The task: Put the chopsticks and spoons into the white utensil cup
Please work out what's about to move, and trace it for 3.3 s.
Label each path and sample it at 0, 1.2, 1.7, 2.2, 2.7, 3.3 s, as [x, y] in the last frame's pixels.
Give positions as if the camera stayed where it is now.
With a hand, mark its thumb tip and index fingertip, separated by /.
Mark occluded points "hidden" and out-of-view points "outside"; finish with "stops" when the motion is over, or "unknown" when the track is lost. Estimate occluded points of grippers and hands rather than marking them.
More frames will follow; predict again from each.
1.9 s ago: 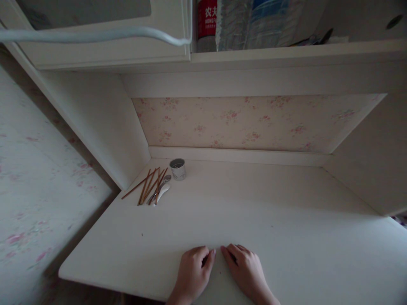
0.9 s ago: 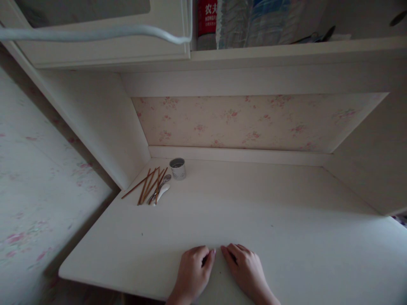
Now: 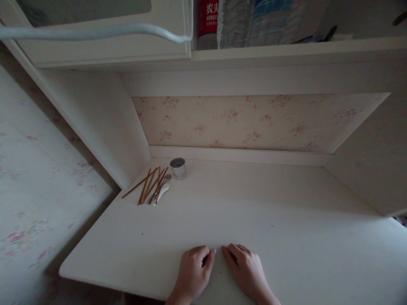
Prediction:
white ceramic spoon: [162, 191] [162, 191] [163, 191] [161, 192] [176, 213] [202, 233]
metal spoon: [161, 186] [161, 186] [164, 181] [164, 179] [174, 194] [196, 211]
dark brown wooden chopstick: hidden hidden hidden hidden [172, 191] [194, 209]
left hand: [213, 250]/[208, 267] [208, 247]/[201, 264] [161, 185]/[156, 177] [162, 186]/[161, 181] [174, 206]/[171, 198] [200, 230]/[196, 217]
right hand: [225, 246]/[229, 261] [181, 196]/[184, 192] [188, 218]/[183, 221] [212, 254]/[208, 261] [212, 257]/[207, 263] [212, 259]/[207, 265]

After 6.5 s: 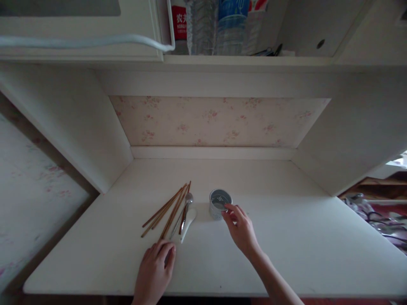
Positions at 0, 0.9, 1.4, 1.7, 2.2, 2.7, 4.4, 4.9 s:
reddish-brown wooden chopstick: [163, 207] [169, 202] [172, 207] [193, 182] [211, 177] [218, 182] [222, 185] [222, 185]
left hand: [174, 249]/[176, 248] [166, 205]/[167, 208] [172, 207]/[175, 202] [200, 188]/[198, 186] [215, 175]/[215, 179] [221, 183]/[222, 191] [204, 247]/[205, 257] [201, 250]/[203, 254]
right hand: [225, 212]/[222, 208] [230, 231]/[230, 227] [229, 229]/[228, 226] [229, 231]/[227, 226] [229, 232]/[227, 227] [229, 232]/[227, 226] [179, 223]/[175, 220] [157, 212]/[159, 213]

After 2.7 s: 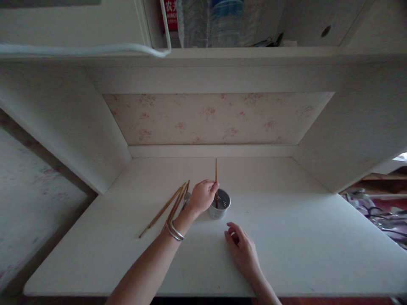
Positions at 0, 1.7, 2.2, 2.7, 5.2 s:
wooden chopstick: [161, 212] [161, 212] [156, 216] [161, 216] [223, 186]
left hand: [219, 183]/[220, 191] [203, 248]/[204, 259] [200, 251]/[202, 254] [201, 252]/[203, 258] unknown
right hand: [228, 232]/[226, 226] [176, 225]/[172, 222] [156, 213]/[158, 214] [162, 210]/[162, 204] [222, 205]/[228, 192]

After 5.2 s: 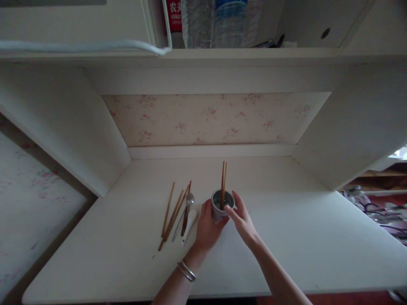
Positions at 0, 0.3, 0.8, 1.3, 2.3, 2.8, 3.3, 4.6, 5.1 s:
light wooden chopstick: [168, 209] [168, 209] [168, 207] [164, 205] [206, 176] [216, 184] [219, 185] [221, 188] [221, 188]
right hand: [226, 205]/[231, 191] [217, 214]/[225, 201] [217, 216]/[225, 202] [217, 217]/[226, 201] [217, 217]/[226, 200] [217, 217]/[226, 200] [218, 217]/[226, 200] [224, 219]/[227, 204] [181, 240]/[178, 243]

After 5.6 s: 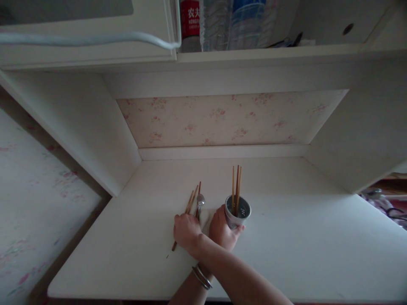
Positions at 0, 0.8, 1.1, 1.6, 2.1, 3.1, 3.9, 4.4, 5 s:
wooden chopstick: [184, 218] [168, 209] [204, 198] [265, 181] [241, 192] [243, 195] stops
wooden chopstick: [193, 198] [193, 198] [193, 198] [193, 198] [193, 198] [193, 198] [190, 211] [178, 212] [224, 183]
right hand: [179, 227]/[178, 225] [174, 223]/[169, 212] [196, 219]/[192, 207] [256, 189]/[254, 185] [245, 200]/[240, 198] [234, 224]/[239, 205] stops

